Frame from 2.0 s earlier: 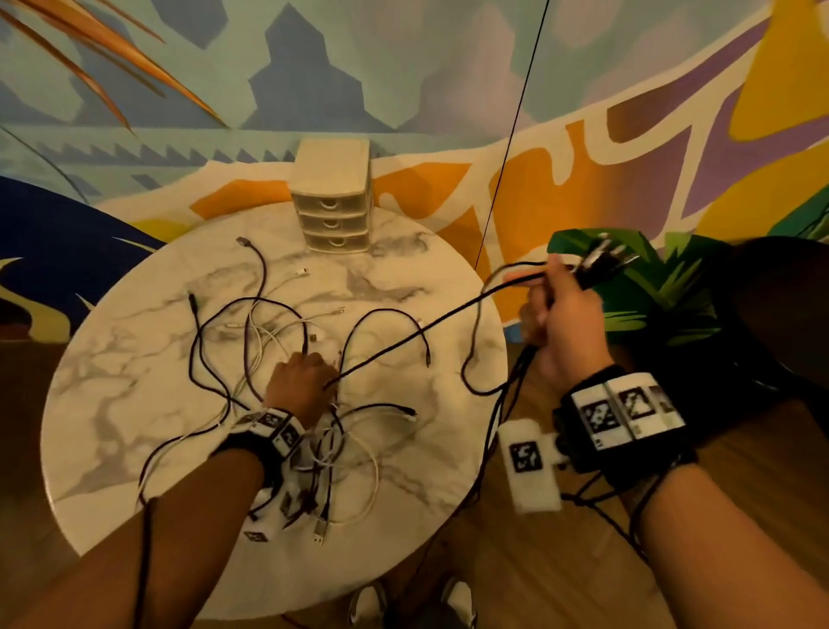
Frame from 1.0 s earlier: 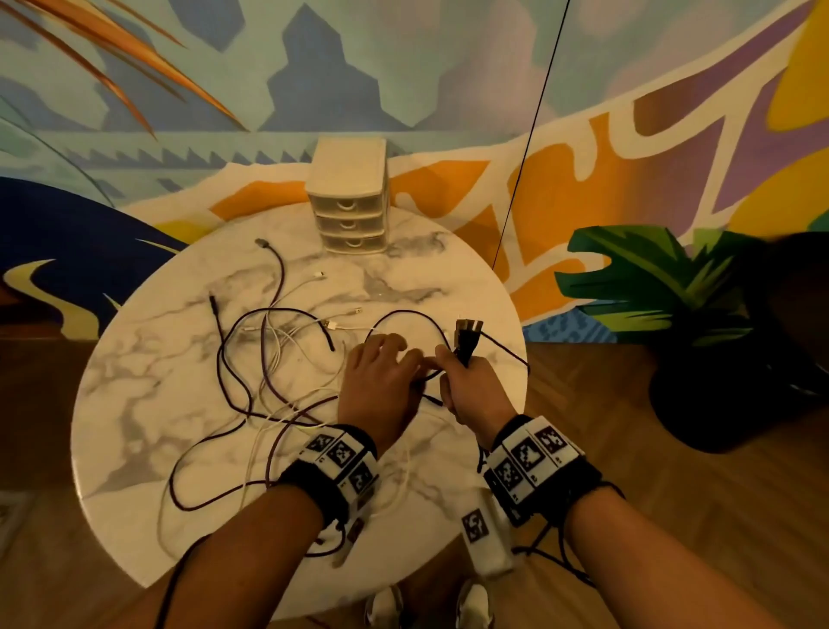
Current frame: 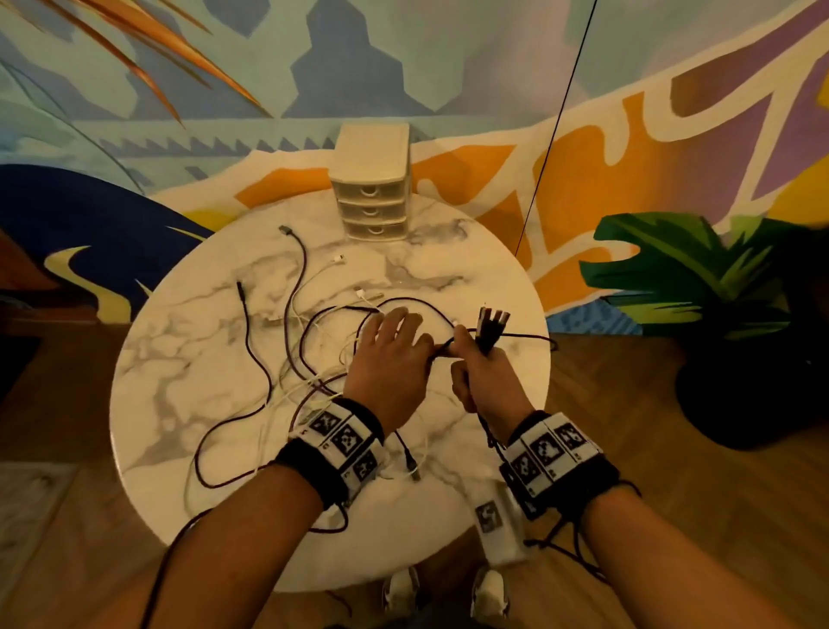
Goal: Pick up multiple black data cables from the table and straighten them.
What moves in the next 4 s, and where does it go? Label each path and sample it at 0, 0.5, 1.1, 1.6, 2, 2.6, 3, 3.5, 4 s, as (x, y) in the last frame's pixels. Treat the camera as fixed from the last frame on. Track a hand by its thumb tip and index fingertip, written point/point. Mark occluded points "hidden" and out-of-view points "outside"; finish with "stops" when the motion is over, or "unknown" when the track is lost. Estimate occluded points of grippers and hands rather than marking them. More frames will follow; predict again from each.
bundle of black data cables: (487, 337) (493, 334) (581, 340) (495, 332) (552, 343) (546, 358) (410, 369) (422, 377) (469, 312)
long black data cable: (439, 349) (437, 364) (464, 329) (421, 344) (454, 353) (428, 322) (444, 333) (376, 312) (413, 331)
tangle of white data cables: (317, 357) (317, 357) (317, 357) (317, 357) (317, 357) (317, 357) (387, 402) (361, 397) (404, 433)
left hand: (424, 359)/(420, 353) (424, 370)/(416, 370) (382, 361)/(375, 355) (387, 335)/(379, 328) (381, 374)/(365, 345) (348, 327)/(351, 330) (377, 338)/(381, 354) (292, 288)/(299, 303) (408, 344)/(402, 359)
right hand: (459, 326)/(437, 358) (463, 326)/(448, 355) (574, 310)/(526, 317) (464, 324)/(446, 364) (527, 330)/(490, 348) (523, 341)/(480, 354) (393, 372)/(394, 392) (402, 376)/(417, 414) (435, 305)/(401, 321)

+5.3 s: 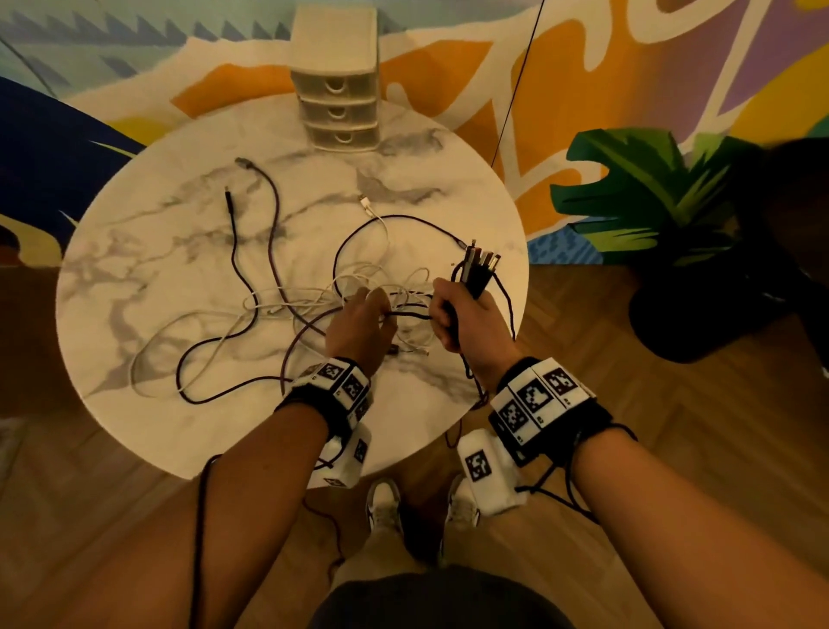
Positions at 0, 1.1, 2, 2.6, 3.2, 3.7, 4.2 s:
bundle of black data cables: (473, 280) (472, 366) (731, 409) outside (773, 356) (732, 279) (726, 289)
long black data cable: (409, 314) (441, 259) (666, 285) (659, 438) hidden hidden hidden
left hand: (394, 316)/(387, 313) (377, 248)/(373, 279) (642, 158)/(632, 181) (640, 413)/(629, 389) (778, 376)/(762, 402) (796, 285)/(777, 310) (783, 292)/(761, 317)
right hand: (437, 279)/(446, 320) (446, 340)/(443, 382) (719, 397)/(686, 425) outside/(818, 438) (720, 408)/(722, 362) (640, 388)/(641, 409) (623, 414)/(621, 416)

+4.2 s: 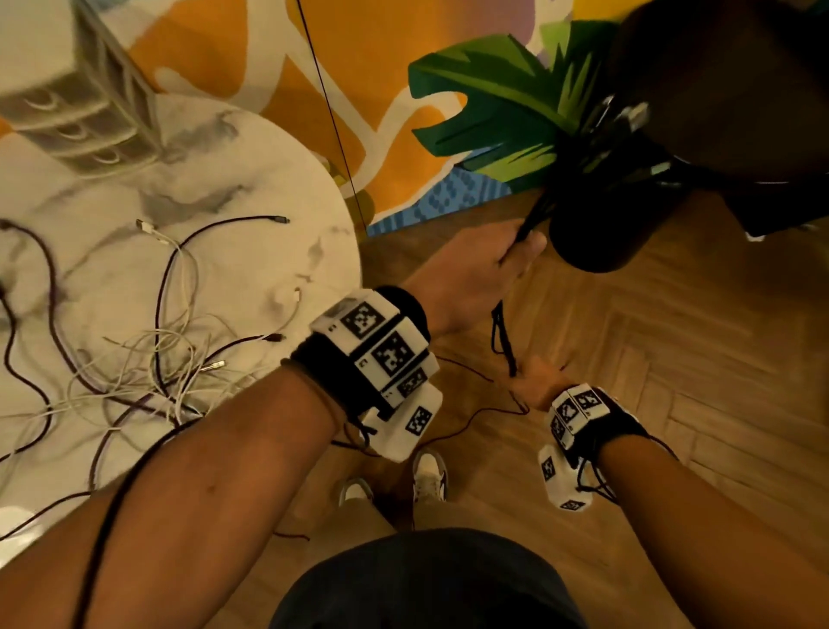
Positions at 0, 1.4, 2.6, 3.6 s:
bundle of black data cables: (531, 223) hidden (316, 393) (363, 345)
thin black data cable: (179, 246) (179, 246) (179, 246) (284, 366)
left hand: (540, 229)/(519, 269) (498, 319)/(493, 302) (282, 422)/(286, 415) (206, 412)/(207, 420)
right hand: (495, 378)/(496, 378) (433, 343)/(431, 322) (281, 400)/(290, 434) (321, 340)/(317, 374)

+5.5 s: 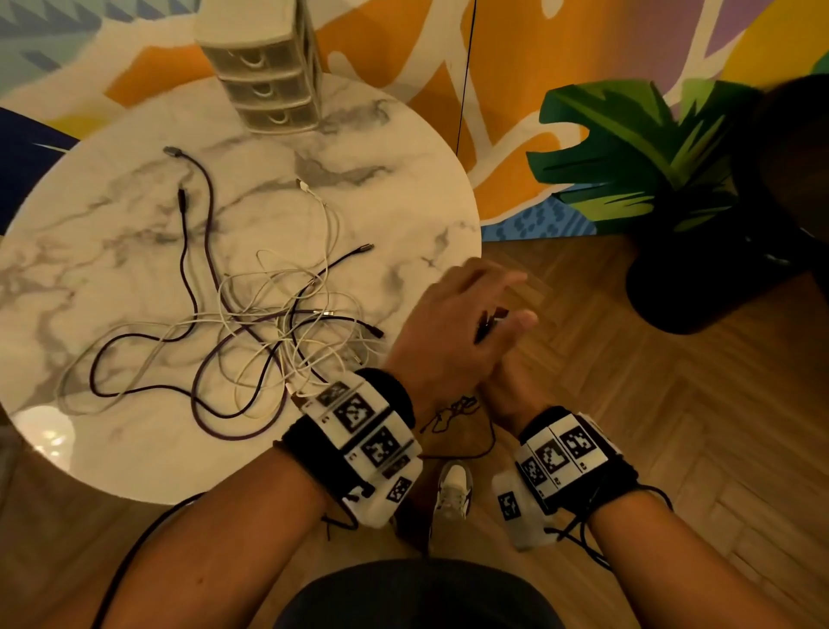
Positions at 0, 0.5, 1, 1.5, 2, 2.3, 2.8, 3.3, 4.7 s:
bundle of black data cables: (488, 326) (532, 324) (590, 308) (465, 347) (542, 315) (581, 304) (640, 320) (667, 323) (653, 218)
thin black data cable: (311, 285) (303, 292) (412, 327) (363, 347) (415, 316) (433, 320) (543, 298) hidden hidden
left hand: (527, 308)/(524, 282) (500, 330)/(491, 279) (320, 319)/(321, 323) (422, 359)/(410, 360) (311, 318)/(310, 315) (398, 394)/(378, 414) (511, 325)/(508, 327) (631, 379)/(637, 370) (718, 214)/(722, 246)
right hand: (448, 336)/(440, 347) (488, 316)/(478, 324) (561, 269)/(552, 318) (424, 349)/(413, 370) (508, 301)/(485, 314) (550, 288)/(525, 298) (602, 302)/(562, 323) (627, 299)/(587, 317) (575, 382)/(586, 400)

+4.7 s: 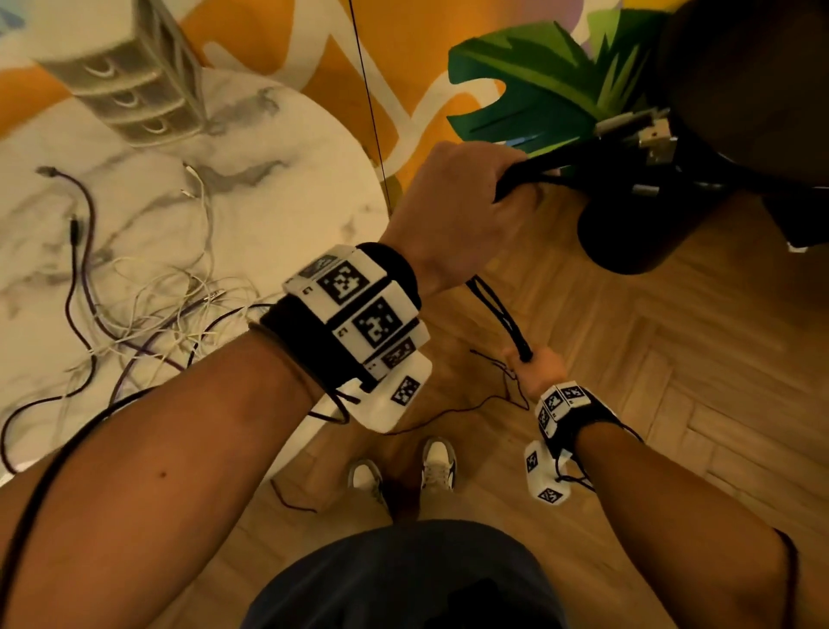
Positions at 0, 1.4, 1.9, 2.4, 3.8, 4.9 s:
bundle of black data cables: (525, 175) hidden (476, 299) (448, 312) (244, 353) (363, 301)
thick black data cable: (52, 399) (52, 399) (52, 399) (52, 399) (54, 466) (215, 422)
left hand: (540, 168)/(549, 202) (534, 278)/(522, 272) (399, 318)/(396, 318) (301, 327)/(295, 288) (183, 418)/(187, 404) (144, 362)/(136, 351)

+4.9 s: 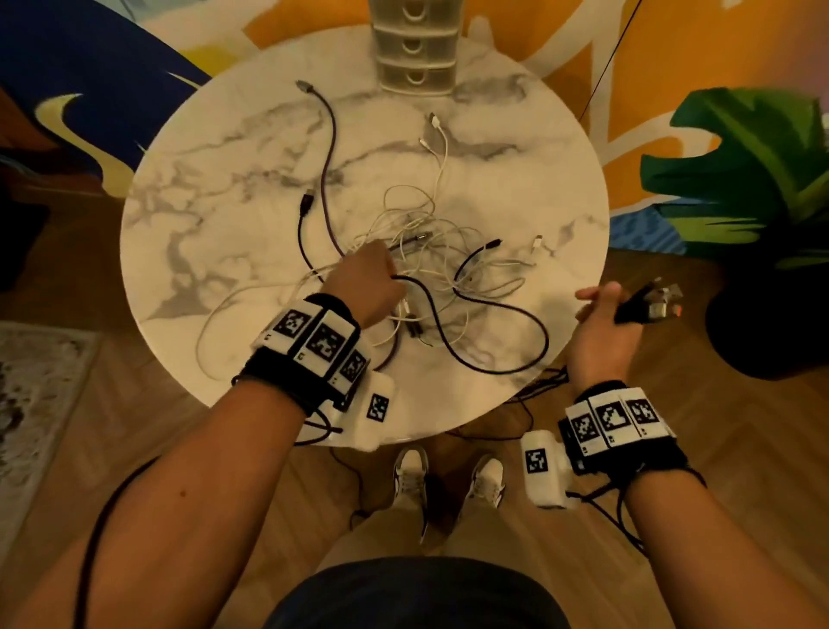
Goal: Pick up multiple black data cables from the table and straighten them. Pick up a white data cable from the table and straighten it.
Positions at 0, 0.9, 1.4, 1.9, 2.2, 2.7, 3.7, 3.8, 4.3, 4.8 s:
bundle of black data cables: (635, 309) (649, 267) (613, 258) (596, 257) (637, 243) (674, 295) (727, 320) (745, 327) outside (735, 336)
thick black data cable: (473, 367) (540, 178) (505, 275) (479, 259) (555, 280) (555, 218) (626, 409) (636, 410) (576, 412) (566, 305)
left hand: (400, 286)/(390, 274) (471, 245)/(452, 278) (439, 296)/(423, 315) (386, 278)/(378, 307) (486, 308)/(446, 343) (441, 194)/(445, 177) (720, 293)/(732, 286) (745, 301)/(768, 292) (515, 408)/(519, 391) (655, 322)/(640, 314)
right hand: (619, 283)/(578, 298) (618, 231)/(579, 252) (582, 235)/(531, 260) (567, 229)/(520, 247) (622, 242)/(596, 249) (652, 276)/(618, 315) (645, 299)/(648, 331) (664, 295)/(656, 335) outside/(825, 319) (691, 306)/(675, 340)

